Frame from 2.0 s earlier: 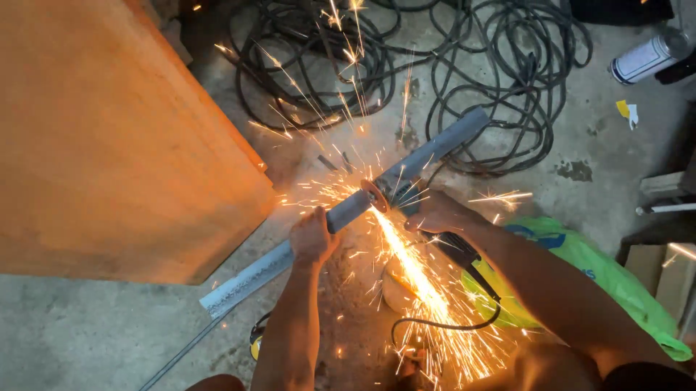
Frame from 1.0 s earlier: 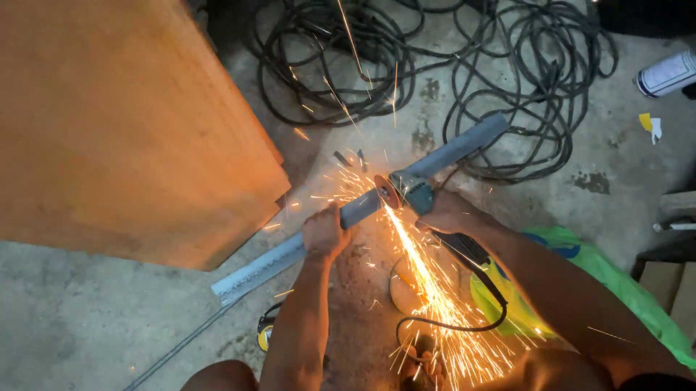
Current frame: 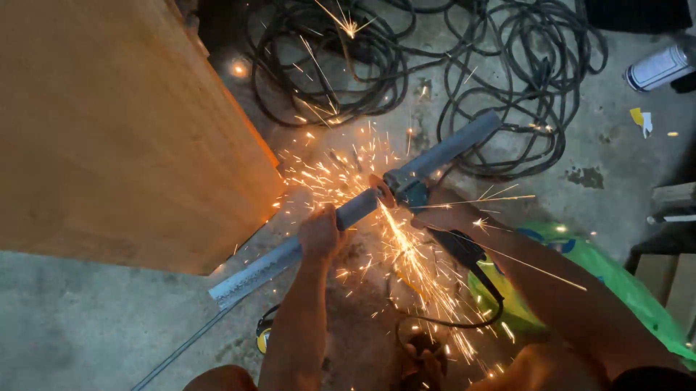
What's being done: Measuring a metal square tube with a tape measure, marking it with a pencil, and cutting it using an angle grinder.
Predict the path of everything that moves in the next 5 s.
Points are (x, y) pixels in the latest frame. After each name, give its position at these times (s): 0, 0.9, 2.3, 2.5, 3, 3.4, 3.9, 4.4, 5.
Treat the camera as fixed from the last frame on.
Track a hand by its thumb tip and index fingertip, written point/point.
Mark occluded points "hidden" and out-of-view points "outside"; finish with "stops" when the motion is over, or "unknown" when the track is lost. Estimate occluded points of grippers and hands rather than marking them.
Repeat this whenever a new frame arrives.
teal angle grinder with red disc: (420, 203) (420, 204) (419, 204) (418, 204) (422, 205) (422, 200) (449, 178) (445, 195) (429, 214)
left hand: (341, 230)/(331, 219) (339, 228)/(332, 220) (341, 226)/(332, 219) (347, 227)/(333, 213) (345, 228)/(333, 219) (346, 233)/(330, 217) (341, 236)/(328, 215) (346, 242)/(332, 227) (341, 245)/(333, 233)
right hand: (410, 229)/(417, 205) (416, 227)/(425, 222) (408, 223)/(422, 198) (407, 232)/(419, 203) (408, 229)/(419, 196) (402, 221)/(418, 187) (431, 194)/(444, 177) (433, 218)/(444, 196) (421, 241)/(431, 214)

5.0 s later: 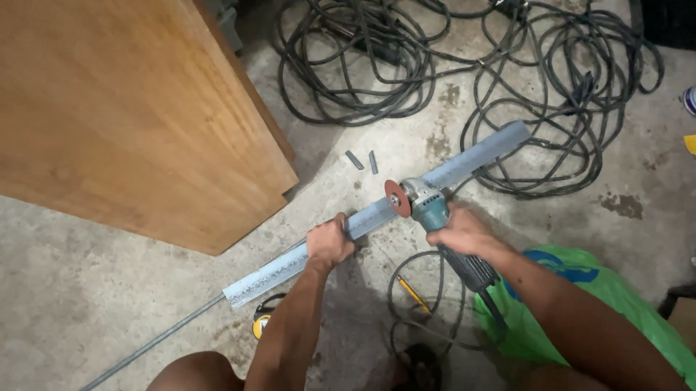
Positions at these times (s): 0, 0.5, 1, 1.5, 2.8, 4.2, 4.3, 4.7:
teal angle grinder with red disc: (437, 222) (434, 223) (436, 219) (435, 217) (434, 213) (442, 214) (449, 202) (444, 200)
grey metal bar: (375, 215) (371, 219) (369, 220) (369, 221) (367, 220) (363, 218) (357, 222) (354, 213)
left hand: (346, 243)/(341, 230) (348, 245)/(343, 228) (354, 244)/(345, 230) (359, 243)/(350, 222) (351, 242)/(346, 226) (345, 239)/(345, 216) (340, 243)/(341, 217) (336, 237)/(335, 214)
right hand: (425, 248)/(441, 222) (423, 253)/(440, 227) (420, 246)/(438, 228) (416, 246)/(438, 221) (414, 241)/(436, 220) (420, 235)/(443, 212) (431, 224)/(450, 205) (421, 222)/(441, 202)

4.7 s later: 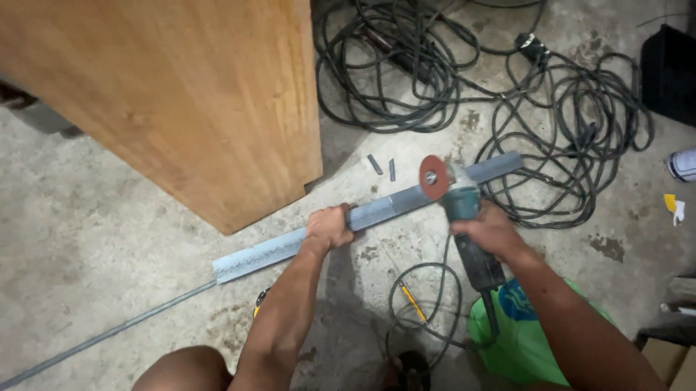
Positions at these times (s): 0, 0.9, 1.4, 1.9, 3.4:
teal angle grinder with red disc: (464, 213) (437, 231) (436, 223) (434, 227) (496, 221)
grey metal bar: (370, 214) (371, 217) (371, 218) (370, 216) (298, 238)
left hand: (349, 234)/(348, 213) (346, 240)/(343, 223) (363, 236)/(344, 221) (347, 234)/(343, 224) (461, 250)/(447, 265)
right hand: (441, 230)/(458, 215) (424, 258)/(441, 233) (417, 245)/(438, 223) (415, 250)/(435, 234) (483, 214)/(487, 215)

